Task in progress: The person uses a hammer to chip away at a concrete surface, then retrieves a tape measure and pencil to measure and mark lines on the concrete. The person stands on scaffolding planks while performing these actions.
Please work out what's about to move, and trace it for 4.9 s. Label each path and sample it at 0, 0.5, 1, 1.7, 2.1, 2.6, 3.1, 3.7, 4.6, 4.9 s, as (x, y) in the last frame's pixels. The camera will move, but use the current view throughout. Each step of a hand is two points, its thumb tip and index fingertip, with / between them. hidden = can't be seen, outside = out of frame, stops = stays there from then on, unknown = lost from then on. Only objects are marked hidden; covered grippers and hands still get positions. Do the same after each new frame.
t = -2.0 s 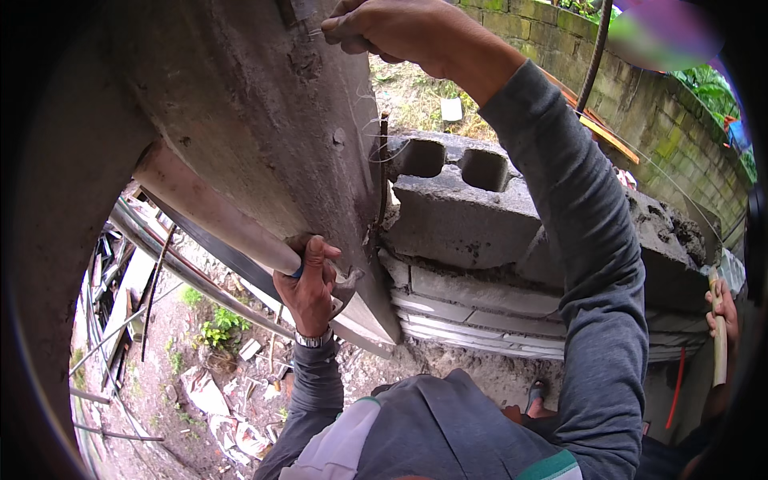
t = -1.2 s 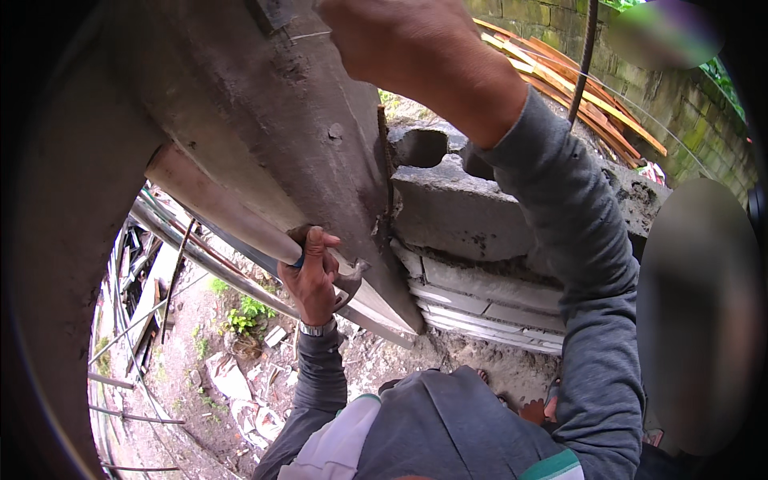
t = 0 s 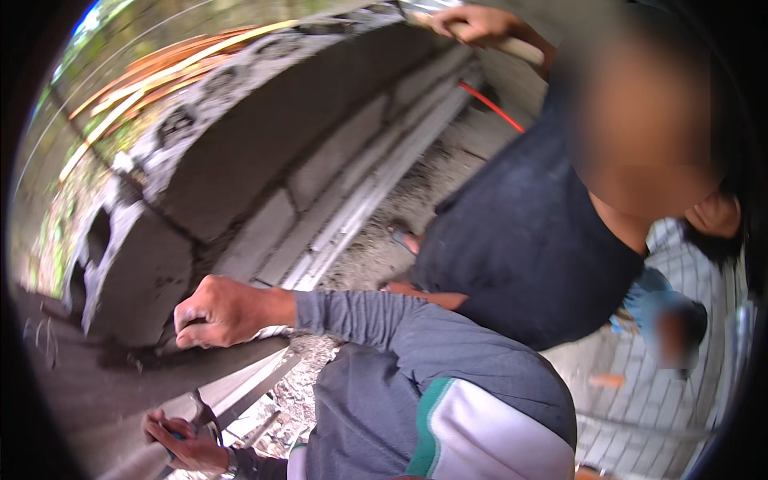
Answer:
claw hammer with blue and white handle: (168, 442) (270, 352) (363, 337) (420, 405) (401, 424) (434, 413) (460, 406) (481, 404) (590, 358) (592, 328)
left hand: (149, 426)/(150, 411) (294, 347)/(291, 339) (352, 346)/(353, 338) (368, 347)/(377, 332) (397, 349)/(402, 335) (476, 345)/(479, 335) (489, 307)/(492, 303) (520, 297)/(521, 288) (643, 279)/(643, 287) (665, 254)/(666, 260)
right hand: (186, 343)/(191, 339) (266, 277)/(267, 279) (357, 309)/(353, 327) (415, 406)/(412, 408) (393, 418)/(388, 422) (426, 409)/(422, 414) (440, 404)/(436, 412) (474, 398)/(475, 401) (584, 365)/(582, 370) (588, 337)/(590, 342)

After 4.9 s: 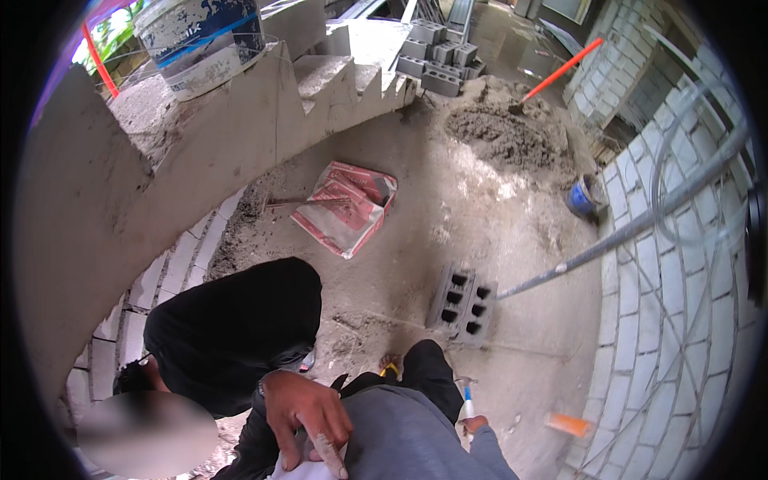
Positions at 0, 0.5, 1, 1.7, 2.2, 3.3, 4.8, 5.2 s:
claw hammer with blue and white handle: (469, 406) (480, 328) (502, 221) (498, 177) (495, 154) hidden (487, 47) (477, 45)
left hand: (284, 469)/(341, 475) (371, 237)/(399, 234) outside outside outside outside (417, 49)/(412, 53) (414, 38)/(409, 42)
right hand: (456, 422)/(462, 428) (474, 342)/(479, 348) (498, 235)/(503, 240) (489, 169)/(494, 174) (494, 157)/(501, 162) (492, 105)/(496, 109) (482, 48)/(485, 51) (472, 46)/(476, 49)

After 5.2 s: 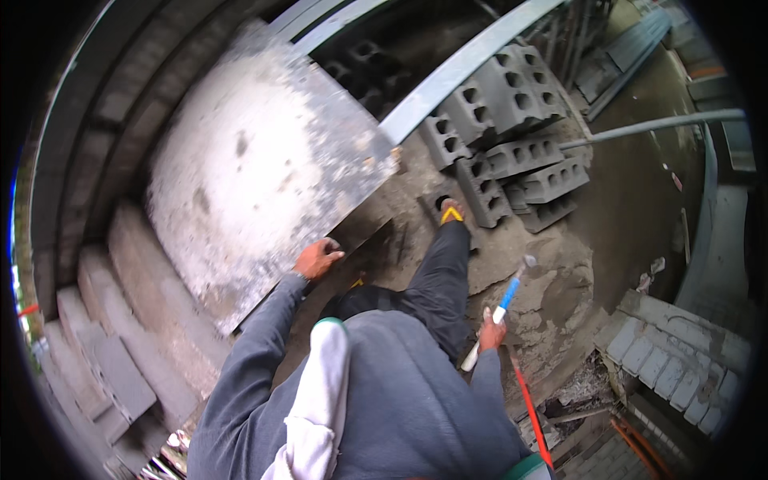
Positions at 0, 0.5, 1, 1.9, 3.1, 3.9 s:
claw hammer with blue and white handle: (500, 311) (567, 214) (576, 233) (606, 17) outside outside
left hand: (341, 254)/(333, 248) (400, 161)/(374, 140) (406, 149)/(385, 155) (482, 6)/(471, 15) outside/(503, 1) (584, 13)/(587, 33)
right hand: (488, 308)/(487, 318) (560, 221)/(565, 231) (570, 238)/(575, 249) (606, 21)/(614, 31) outside outside

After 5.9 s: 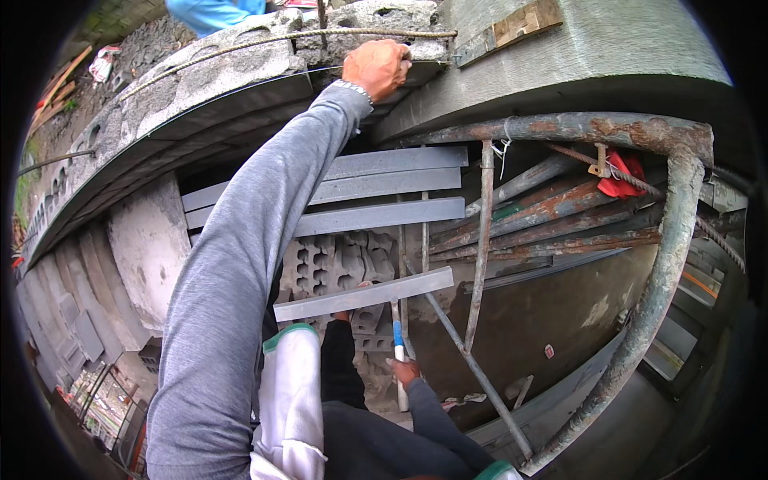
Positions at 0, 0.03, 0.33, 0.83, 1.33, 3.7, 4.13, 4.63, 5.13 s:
claw hammer with blue and white handle: (398, 346) (397, 345) (391, 347) (392, 349) (392, 344) (392, 324) (395, 314) (391, 317) (399, 293)
thin nylon string line: (270, 80) (269, 81) (281, 77) (285, 76) (293, 82) (139, 33) (128, 73) hidden hidden
left hand: (409, 63)/(402, 59) (412, 63)/(405, 59) (431, 65)/(426, 63) (435, 62)/(435, 59) (433, 66)/(433, 59) unknown
right hand: (389, 360)/(394, 361) (387, 360)/(392, 361) (380, 360)/(384, 363) (383, 361)/(386, 363) (382, 356)/(385, 359) (385, 339)/(389, 337) (387, 332)/(392, 331) (383, 335)/(389, 332) (391, 310)/(396, 315)

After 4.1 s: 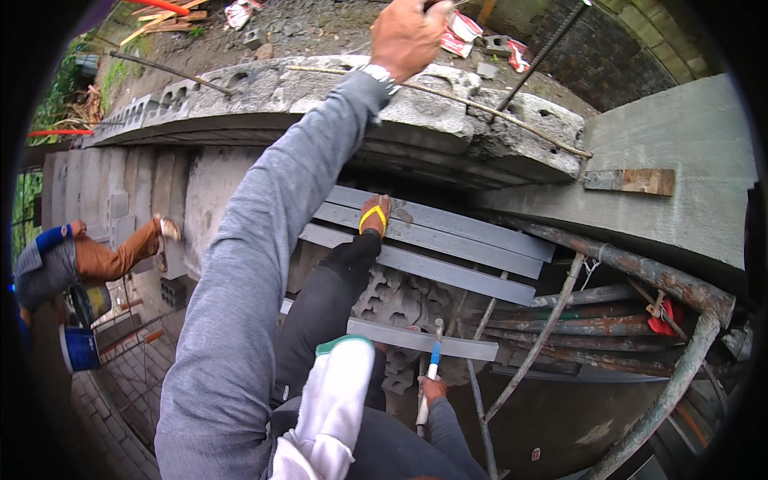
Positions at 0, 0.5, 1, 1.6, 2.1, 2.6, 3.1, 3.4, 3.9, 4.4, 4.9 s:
claw hammer with blue and white handle: (433, 366) (429, 367) (451, 351) (555, 262) (561, 249) (562, 252) (556, 259) (515, 291) (514, 250) (544, 193) (563, 193)
left hand: (478, 5)/outside (422, 61)/(416, 61) (473, 96)/(474, 78) (658, 200)/(659, 167) (657, 200)/(659, 168) (664, 207)/(663, 171) (659, 189)/(659, 167) (659, 193)/(661, 169) stops
right hand: (419, 378)/(423, 379) (415, 379)/(420, 379) (439, 362)/(439, 368) (538, 264)/(539, 272) (546, 244)/(550, 252) (547, 247)/(550, 254) (541, 257)/(543, 264) (505, 292)/(507, 297) (505, 248)/(500, 256) (508, 170)/(519, 174) (517, 158)/(522, 153)

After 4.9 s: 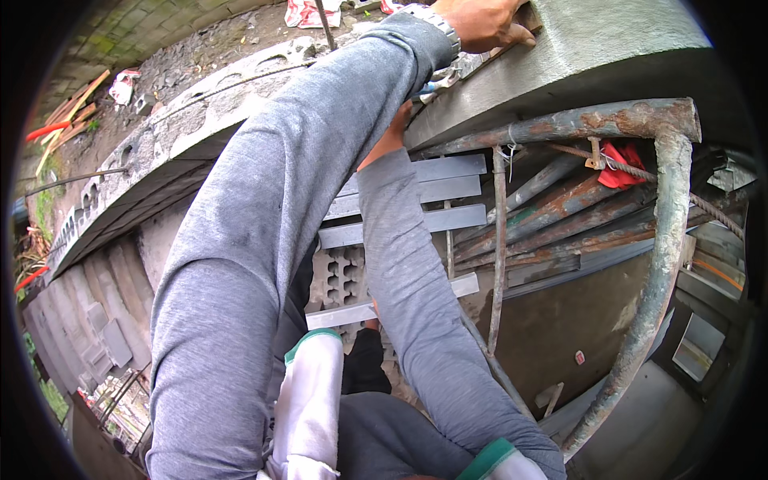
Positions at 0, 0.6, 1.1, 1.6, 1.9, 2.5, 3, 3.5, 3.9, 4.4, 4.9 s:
claw hammer with blue and white handle: (425, 91) (417, 89) (428, 84) (386, 94) (395, 101) (370, 140) (420, 262) (465, 366) (548, 470) outside outside
short flat wooden strip: (494, 50) (494, 53) (498, 53) (470, 42) (485, 45) (400, 54) (347, 266) (435, 400) (518, 441) (525, 429) (529, 430)
left hand: (527, 35)/(517, 11) (521, 36)/(511, 15) (524, 35)/(511, 18) (492, 18)/outside (506, 23)/(494, 6) (399, 43)/(381, 22) (339, 289)/(355, 282) (426, 459)/(445, 423) (531, 473)/(527, 464) (541, 462)/(527, 452) (540, 463)/(520, 455)
right hand: (357, 86)/(361, 79) (356, 88)/(358, 89) (376, 62)/(366, 68) (341, 96)/(353, 104) (355, 102)/(370, 109) (341, 145)/(353, 150) (407, 287)/(426, 273) (444, 386)/(455, 378) outside/(528, 468) outside outside

